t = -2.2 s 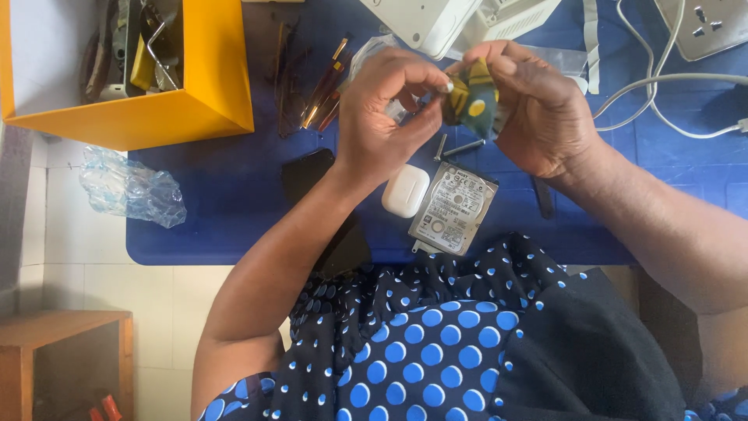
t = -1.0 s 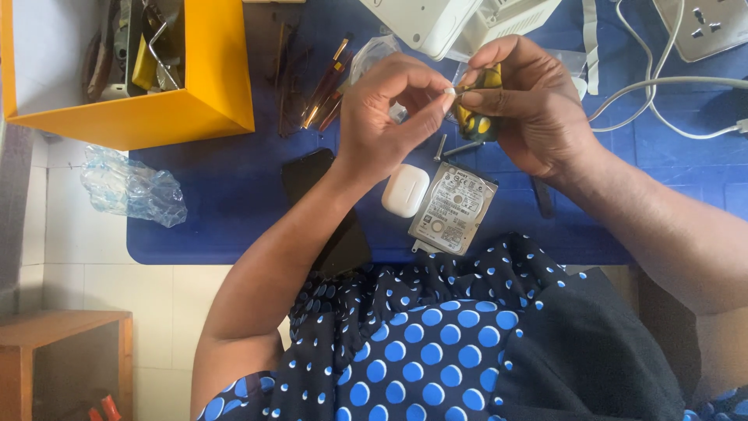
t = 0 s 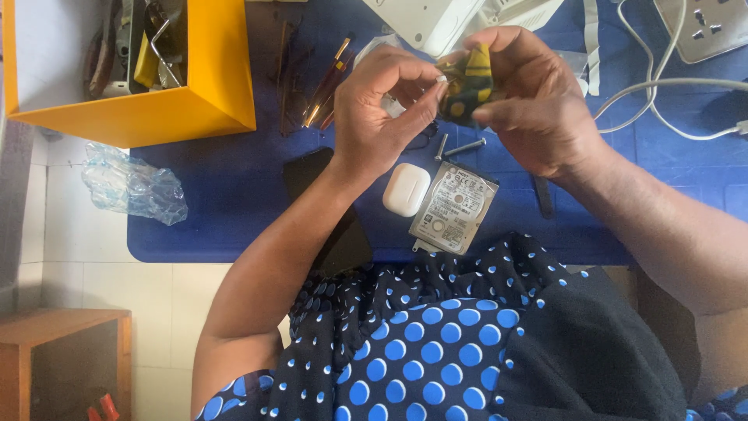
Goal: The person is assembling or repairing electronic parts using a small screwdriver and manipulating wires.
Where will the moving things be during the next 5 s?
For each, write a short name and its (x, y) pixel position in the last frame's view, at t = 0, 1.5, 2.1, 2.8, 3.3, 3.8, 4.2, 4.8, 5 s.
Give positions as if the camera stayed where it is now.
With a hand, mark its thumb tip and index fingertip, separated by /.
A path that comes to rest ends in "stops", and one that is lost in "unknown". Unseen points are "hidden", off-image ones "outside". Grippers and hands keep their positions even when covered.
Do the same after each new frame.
yellow and dark green patterned cloth: (467, 87) (478, 85) (479, 80) (481, 81) (489, 80) (481, 129) (481, 139) (494, 103) (501, 103)
long silver bolt: (465, 147) (465, 147) (465, 147) (465, 147) (465, 147) (464, 151) (463, 154) (459, 124) (458, 112)
small silvery-white screw: (442, 80) (450, 84) (420, 66) (387, 80) hidden hidden hidden hidden hidden
left hand: (442, 88)/(436, 85) (440, 94)/(445, 87) (407, 73)/(409, 71) (380, 84)/(374, 81) (375, 81)/(377, 77) (391, 75)/(395, 63) (404, 74)/(401, 68) (424, 88)/(422, 81) (431, 120)/(454, 83)
right hand: (479, 117)/(476, 46) (475, 100)/(479, 73) (479, 91)/(482, 68) (478, 90)/(484, 65) (493, 91)/(492, 54) (454, 158)/(460, 138) (465, 166)/(463, 146) (462, 136)/(466, 126) (469, 125)/(470, 117)

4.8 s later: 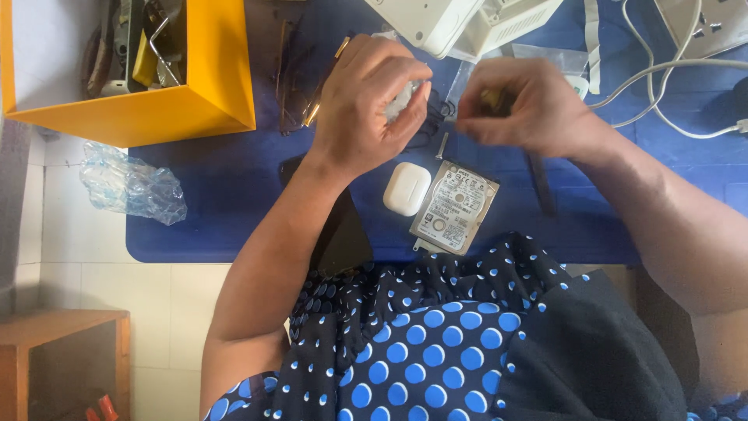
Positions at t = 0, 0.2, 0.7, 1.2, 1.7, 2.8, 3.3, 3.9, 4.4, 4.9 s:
yellow and dark green patterned cloth: (497, 101) (504, 100) (503, 113) (508, 102) (495, 106) (487, 119) (482, 117) (487, 124) (489, 118) (486, 107)
long silver bolt: (462, 121) (461, 109) (464, 108) (461, 93) (462, 94) (460, 105) (456, 100) (457, 108) (460, 103) (458, 93)
left hand: (426, 85)/(425, 77) (434, 117)/(457, 79) (458, 120)/(449, 106) (449, 107)/(434, 99) (448, 108)/(434, 101) (435, 109)/(437, 97) (444, 115)/(440, 109) (439, 118)/(440, 110) (448, 118)/(441, 110) (450, 116)/(439, 107)
right hand: (465, 133)/(468, 123) (471, 122)/(473, 115) (482, 94)/(469, 101) (525, 73)/(474, 78) (510, 74)/(456, 72) (484, 96)/(487, 89) (482, 101)/(477, 95) (483, 91)/(477, 85) (487, 78)/(473, 74) (510, 75)/(479, 75)

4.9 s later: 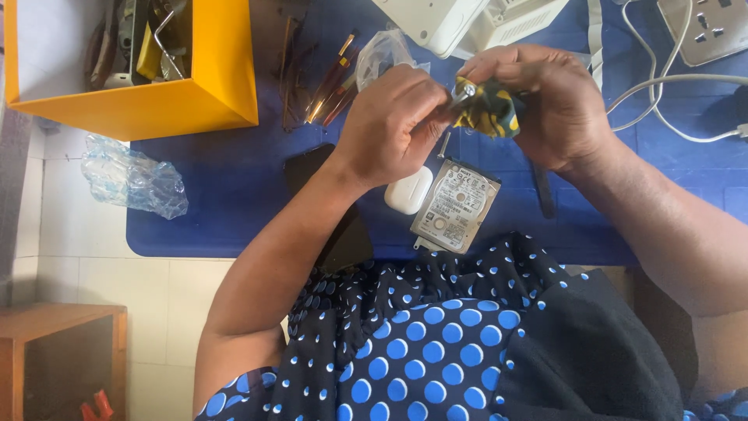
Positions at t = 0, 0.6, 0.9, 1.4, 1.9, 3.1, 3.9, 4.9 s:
yellow and dark green patterned cloth: (487, 110) (464, 102) (468, 102) (482, 96) (483, 89) (489, 104) (478, 117) (489, 103)
long silver bolt: (460, 95) (456, 94) (458, 97) (461, 103) (460, 97) (463, 98) (451, 113) (456, 104)
left hand: (452, 117)/(441, 109) (447, 119)/(441, 106) (449, 123)/(442, 114) (460, 128)/(452, 129) (460, 125)/(456, 125) (458, 104)/(460, 69) (452, 125)/(453, 109) (445, 103)/(445, 101)
right hand: (511, 78)/(481, 78) (467, 118)/(460, 84) (471, 114)/(465, 95) (483, 100)/(473, 85) (491, 87)/(472, 76) (465, 126)/(462, 103) (473, 123)/(459, 126) (477, 102)/(455, 112)

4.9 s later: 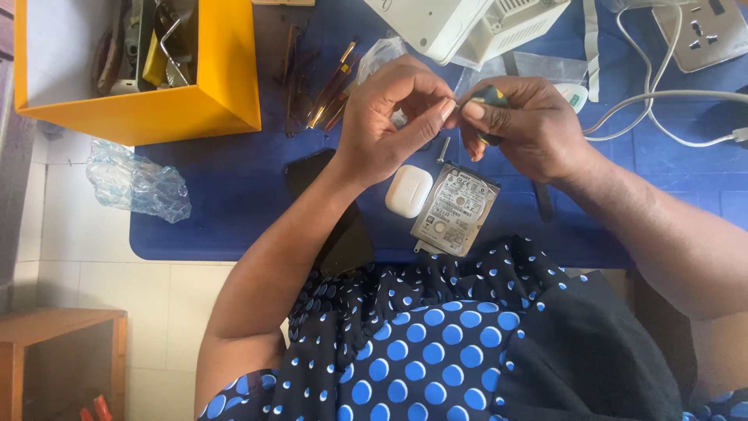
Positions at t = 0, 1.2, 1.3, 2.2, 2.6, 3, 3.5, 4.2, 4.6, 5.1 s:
yellow and dark green patterned cloth: (489, 108) (502, 96) (505, 97) (501, 99) (504, 103) (497, 114) (489, 124) (503, 100) (494, 111) (487, 114)
long silver bolt: (456, 109) (464, 87) (468, 90) (463, 100) (467, 101) (462, 99) (456, 107) (450, 109) (454, 113) (456, 111)
left hand: (446, 108)/(445, 106) (439, 94)/(442, 89) (442, 99)/(443, 92) (445, 104)/(443, 97) (451, 112)/(451, 101) (444, 107)/(450, 85) (450, 117)/(460, 103) (457, 124)/(454, 113) (460, 125)/(455, 112) (463, 126)/(451, 117)
right hand: (477, 107)/(455, 117) (503, 66)/(491, 107) (509, 63)/(498, 107) (495, 89)/(484, 108) (493, 81)/(482, 100) (487, 85)/(477, 107) (480, 96)/(462, 120) (493, 81)/(486, 96) (515, 78)/(484, 96) (473, 111)/(479, 104)

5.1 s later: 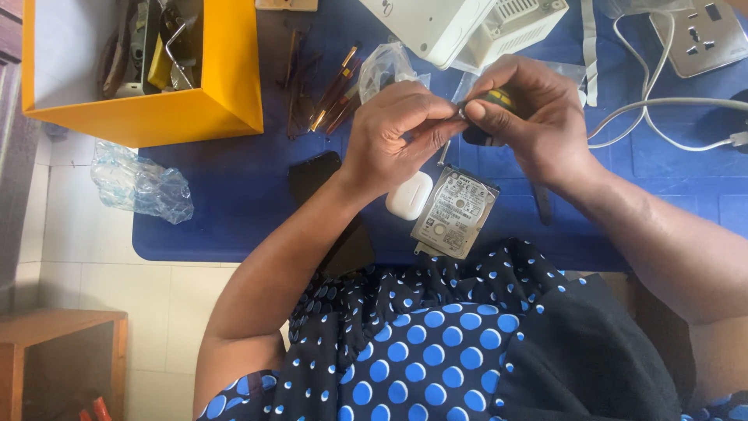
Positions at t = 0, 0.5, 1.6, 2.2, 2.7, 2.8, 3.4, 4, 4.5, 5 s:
long silver bolt: (457, 112) (457, 115) (456, 121) (454, 122) (459, 114) (459, 114) (467, 125) (465, 122) (465, 119) (461, 116)
right hand: (474, 113)/(480, 105) (475, 102)/(473, 94) (475, 113)/(479, 99) (479, 109)/(481, 95) (476, 115)/(487, 105) (475, 116)/(486, 106) (478, 109)/(481, 95) (477, 114)/(486, 105) (486, 102)/(491, 90) (471, 116)/(484, 109)

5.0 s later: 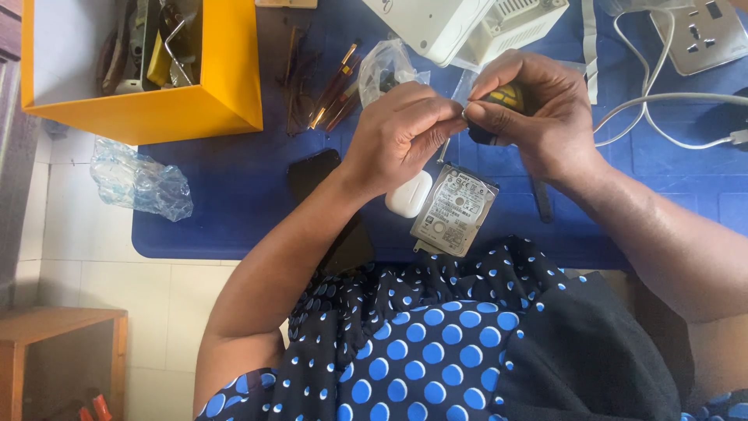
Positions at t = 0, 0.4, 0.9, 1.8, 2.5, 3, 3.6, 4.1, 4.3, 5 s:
left hand: (465, 128)/(459, 115) (467, 133)/(461, 115) (467, 132)/(462, 115) (466, 133)/(454, 116) (466, 130)/(452, 111) (457, 120)/(453, 101) (448, 108)/(459, 73) (459, 130)/(461, 74) (462, 142)/(470, 71) (470, 151)/(472, 79)
right hand: (471, 114)/(484, 107) (476, 106)/(478, 94) (484, 102)/(486, 91) (476, 112)/(481, 97) (473, 114)/(475, 99) (478, 106)/(483, 90) (483, 100)/(504, 74) (487, 107)/(502, 89) (479, 113)/(498, 92) (482, 101)/(499, 81)

